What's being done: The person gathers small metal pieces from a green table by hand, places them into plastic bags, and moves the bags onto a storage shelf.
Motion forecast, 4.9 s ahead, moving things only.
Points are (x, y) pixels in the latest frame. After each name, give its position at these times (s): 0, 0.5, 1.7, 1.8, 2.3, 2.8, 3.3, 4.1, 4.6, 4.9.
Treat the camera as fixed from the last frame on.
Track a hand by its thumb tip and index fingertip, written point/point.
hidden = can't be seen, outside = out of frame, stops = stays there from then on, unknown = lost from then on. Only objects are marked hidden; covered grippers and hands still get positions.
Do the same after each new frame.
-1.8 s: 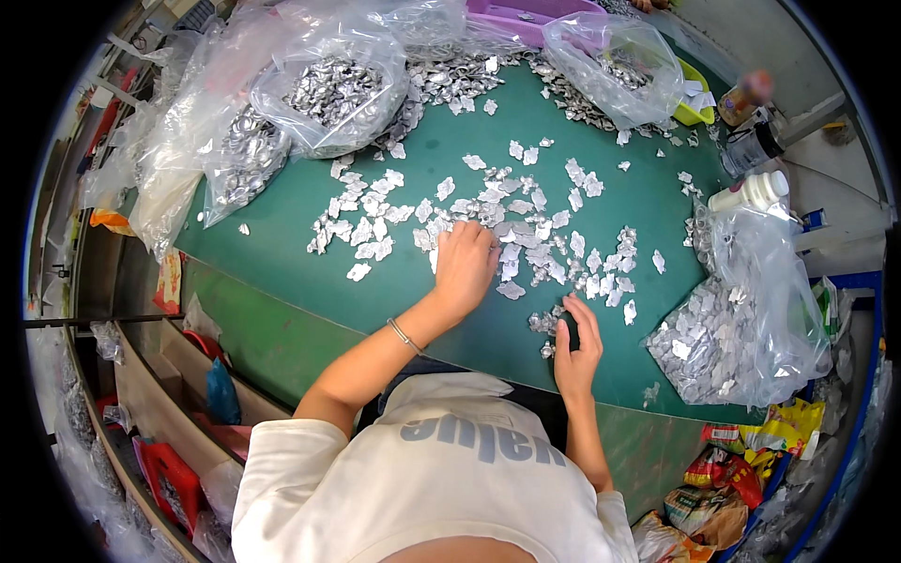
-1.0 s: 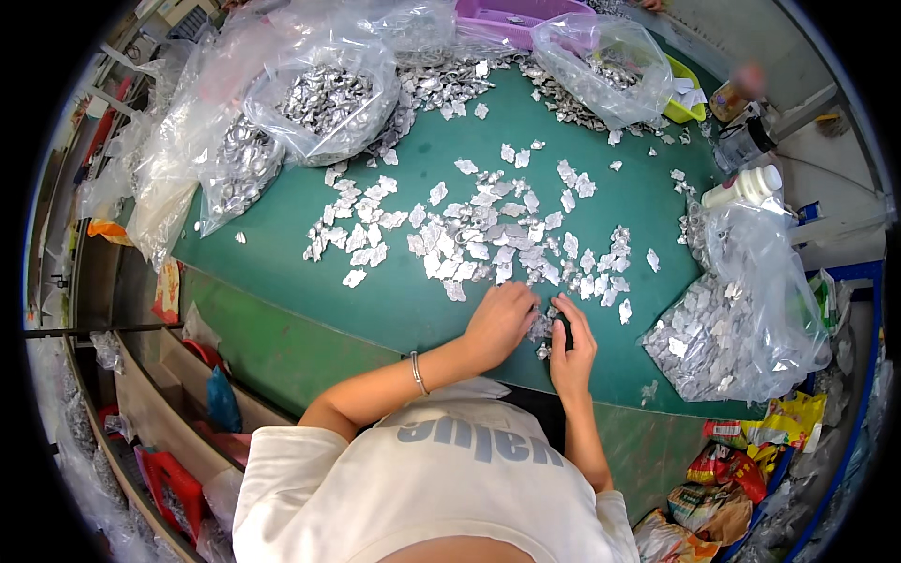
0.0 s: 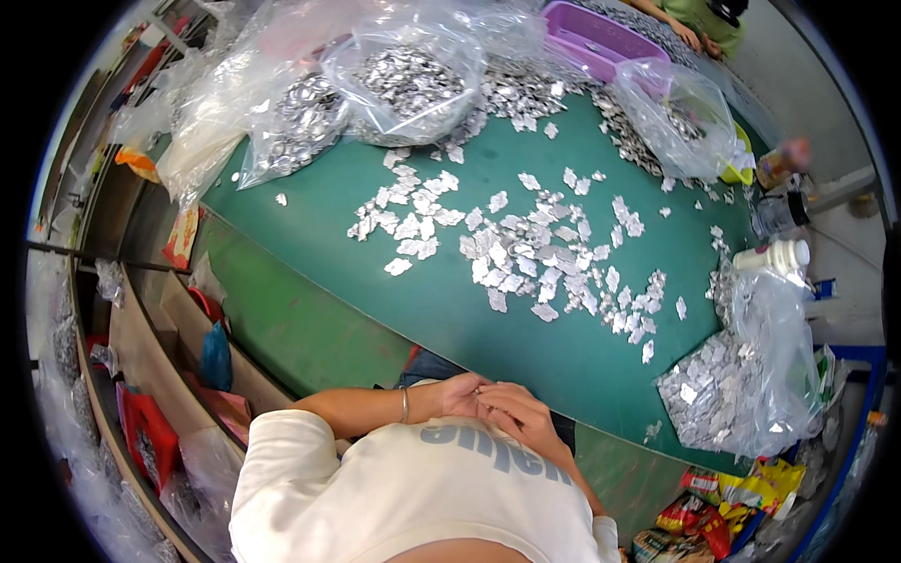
handful of small metal pieces: (501, 362) (447, 352) hidden hidden hidden hidden hidden hidden hidden hidden
pile of flat silver metal pieces: (528, 253) (528, 253) (522, 243) (524, 243) (525, 241) (553, 259) stops
handful of small metal pieces: hidden hidden hidden hidden hidden (579, 270) (600, 286) (580, 222) (581, 223) (619, 234)
left hand: (495, 385)/(509, 395) (461, 321)/(462, 340) (464, 297)/(472, 269) (466, 298)/(475, 269) (466, 289)/(475, 269) (494, 249)/(496, 228) (482, 246)/(484, 234) (550, 213)/(549, 199) (549, 214)/(554, 200) (556, 213)/(564, 204)
right hand: (493, 410)/(486, 399) (526, 355)/(520, 346) (490, 286)/(509, 243) (490, 292)/(506, 249) (556, 279)/(564, 264) (576, 262)/(580, 245) (600, 273)/(594, 266) (566, 229)/(579, 213) (567, 229)/(578, 210) (609, 218)/(609, 204)

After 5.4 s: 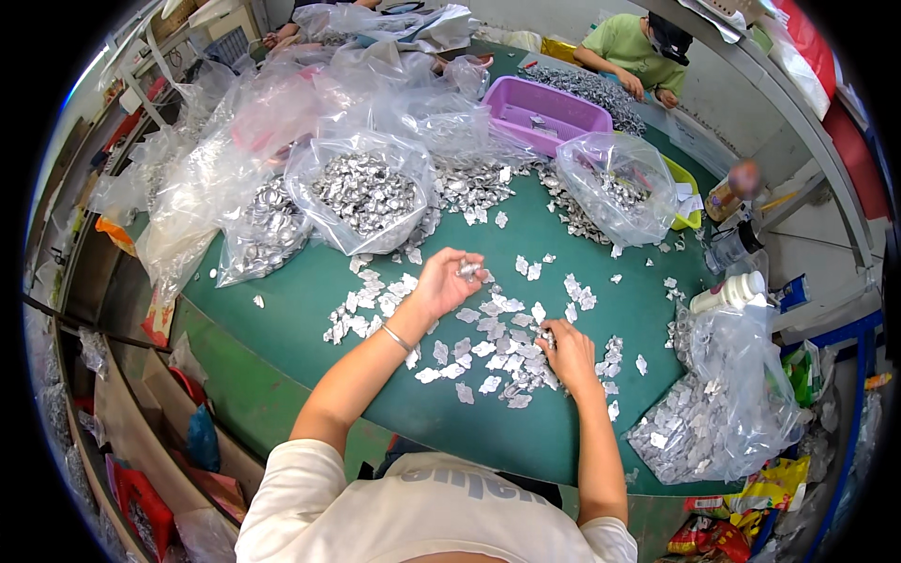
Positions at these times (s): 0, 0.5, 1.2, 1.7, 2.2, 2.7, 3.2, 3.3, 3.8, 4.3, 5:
handful of small metal pieces: (548, 336) (596, 335) hidden hidden hidden hidden hidden hidden (599, 369) (628, 406) (633, 374)
left hand: (472, 260)/(488, 262) (490, 297)/(500, 288) (484, 283)/(486, 280) (491, 284)/(502, 279) (479, 306)/(491, 303) (477, 328)/(483, 323) (509, 399)/(517, 376) (508, 396)/(514, 376) (493, 364)/(497, 347) (554, 390)/(568, 370) (557, 372)/(566, 367)
right hand: (540, 340)/(546, 326) (602, 313)/(592, 314) (551, 359)/(560, 351) (579, 342)/(582, 343) (551, 354)/(565, 344) (564, 351)/(569, 345) (558, 363)/(569, 350) (558, 362)/(570, 350) (606, 360)/(604, 345) (613, 395)/(614, 386) (638, 355)/(637, 351)

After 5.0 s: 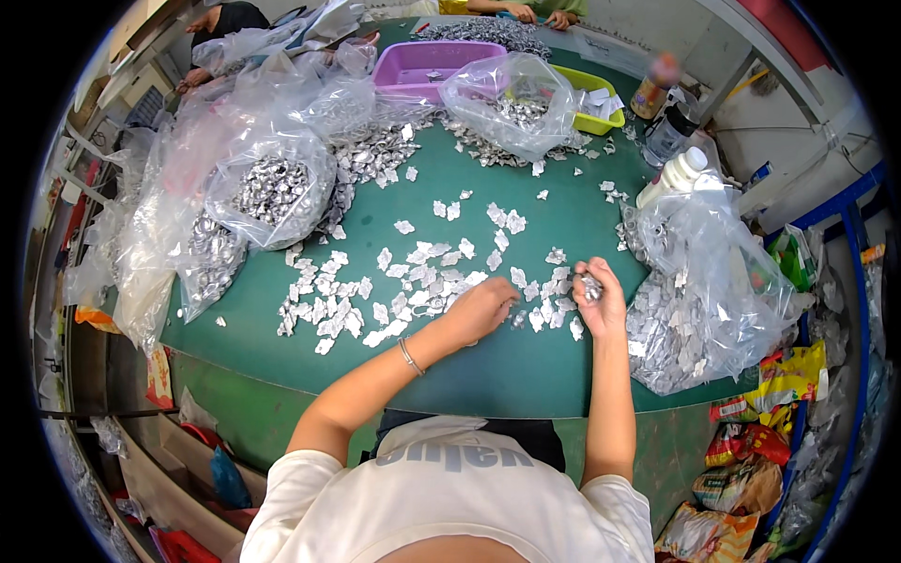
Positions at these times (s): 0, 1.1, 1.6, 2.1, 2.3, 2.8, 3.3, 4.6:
pile of flat silver metal pieces: (434, 283) (434, 283) (434, 283) (434, 283) (434, 283) (434, 283) (434, 283) (460, 303)
handful of small metal pieces: (590, 287) (571, 332) (515, 345) (479, 329) (469, 321) (468, 339) (478, 172) hidden
left hand: (509, 305)/(517, 297) (518, 332)/(518, 313) (507, 322)/(522, 324) (474, 300)/(489, 305) (460, 290)/(479, 292) (463, 312)/(477, 317) (467, 143)/(487, 150) (467, 219)/(471, 192)
right hand: (590, 266)/(587, 262) (564, 311)/(556, 308) (521, 317)/(520, 311) (533, 320)/(527, 310) (531, 320)/(523, 313) (508, 327)/(508, 311) (513, 322)/(518, 305) (489, 240)/(496, 211)

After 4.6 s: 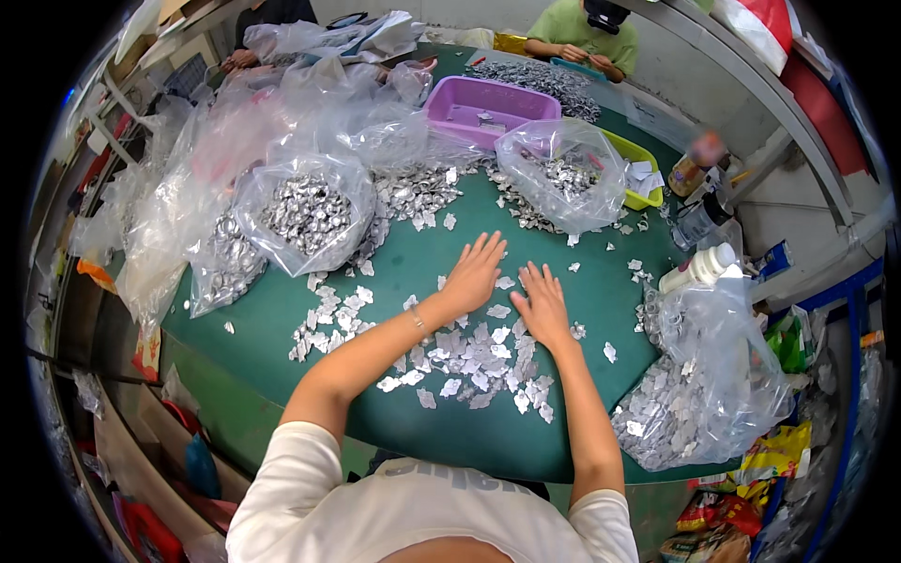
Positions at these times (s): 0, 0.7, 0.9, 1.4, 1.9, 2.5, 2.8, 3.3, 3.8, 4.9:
pile of flat silver metal pieces: (476, 360) (485, 359) (488, 365) (489, 367) (487, 378) (492, 368) (490, 360) stops
small silver metal piece: hidden hidden hidden hidden hidden hidden hidden hidden (474, 433) (474, 406)
left hand: (494, 277)/(503, 251) (476, 279)/(489, 262) (508, 320)/(516, 296) (520, 319)/(529, 287) (534, 345)/(555, 334) (499, 348)/(515, 342) (502, 340)/(512, 330) (513, 339)/(515, 334) (474, 406)/(490, 414) (471, 409)/(474, 410)
right hand: (512, 302)/(523, 274) (557, 352)/(571, 326) (596, 288)/(617, 274) (558, 290)/(565, 268) (578, 346)/(595, 329) (550, 372)/(547, 351) (550, 362)/(552, 357) (556, 356)/(560, 345) (497, 417)/(496, 398) (480, 412)/(482, 407)

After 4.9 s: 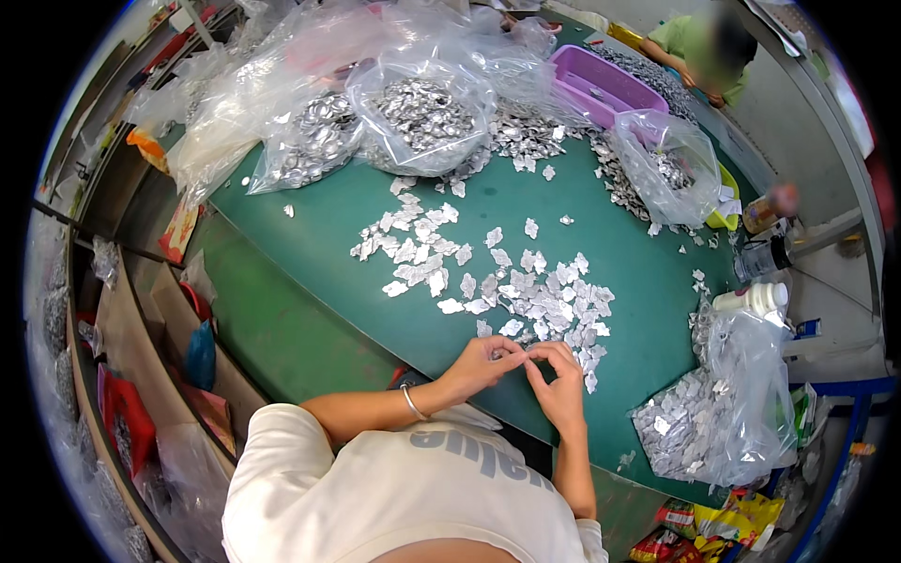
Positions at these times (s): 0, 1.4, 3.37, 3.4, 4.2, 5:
small silver metal piece: (525, 353) hidden (160, 348) (155, 355) hidden hidden
left hand: (522, 355)/(523, 358) (421, 373)/(424, 376) (158, 353)/(167, 350) (154, 359)/(163, 357) unknown
right hand: (529, 361)/(533, 356) (437, 364)/(439, 360) (173, 332)/(169, 325) (165, 335)/(162, 328) (64, 411)/(61, 404) (64, 412)/(61, 405)

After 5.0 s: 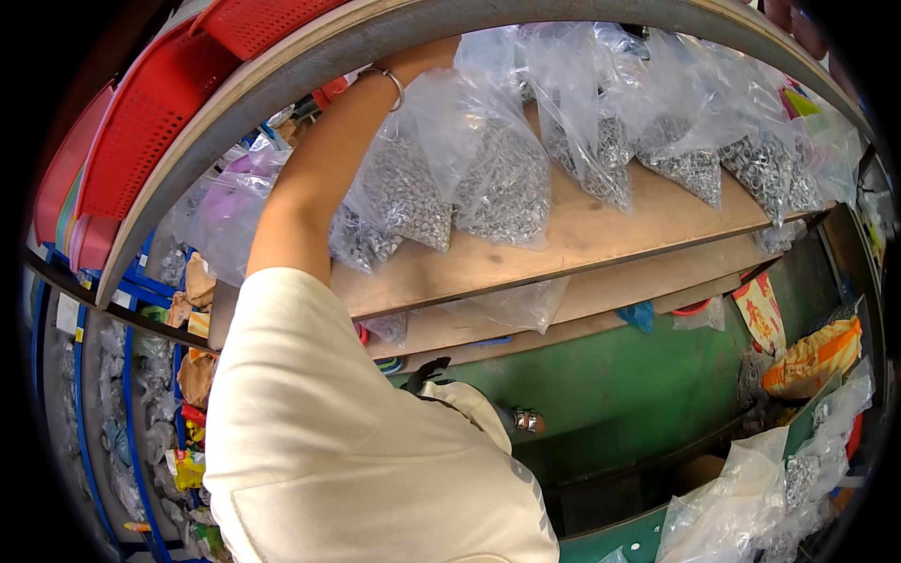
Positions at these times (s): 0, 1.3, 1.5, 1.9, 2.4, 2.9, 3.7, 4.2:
left hand: (431, 11)/(428, 17) (409, 22)/(407, 27) (400, 36)/(398, 37) (557, 412)/(567, 410) outside/(480, 558) outside outside outside
right hand: (647, 177)/(657, 175) (568, 494)/(573, 498) (503, 520)/(506, 525) (497, 524)/(498, 526) outside outside outside outside

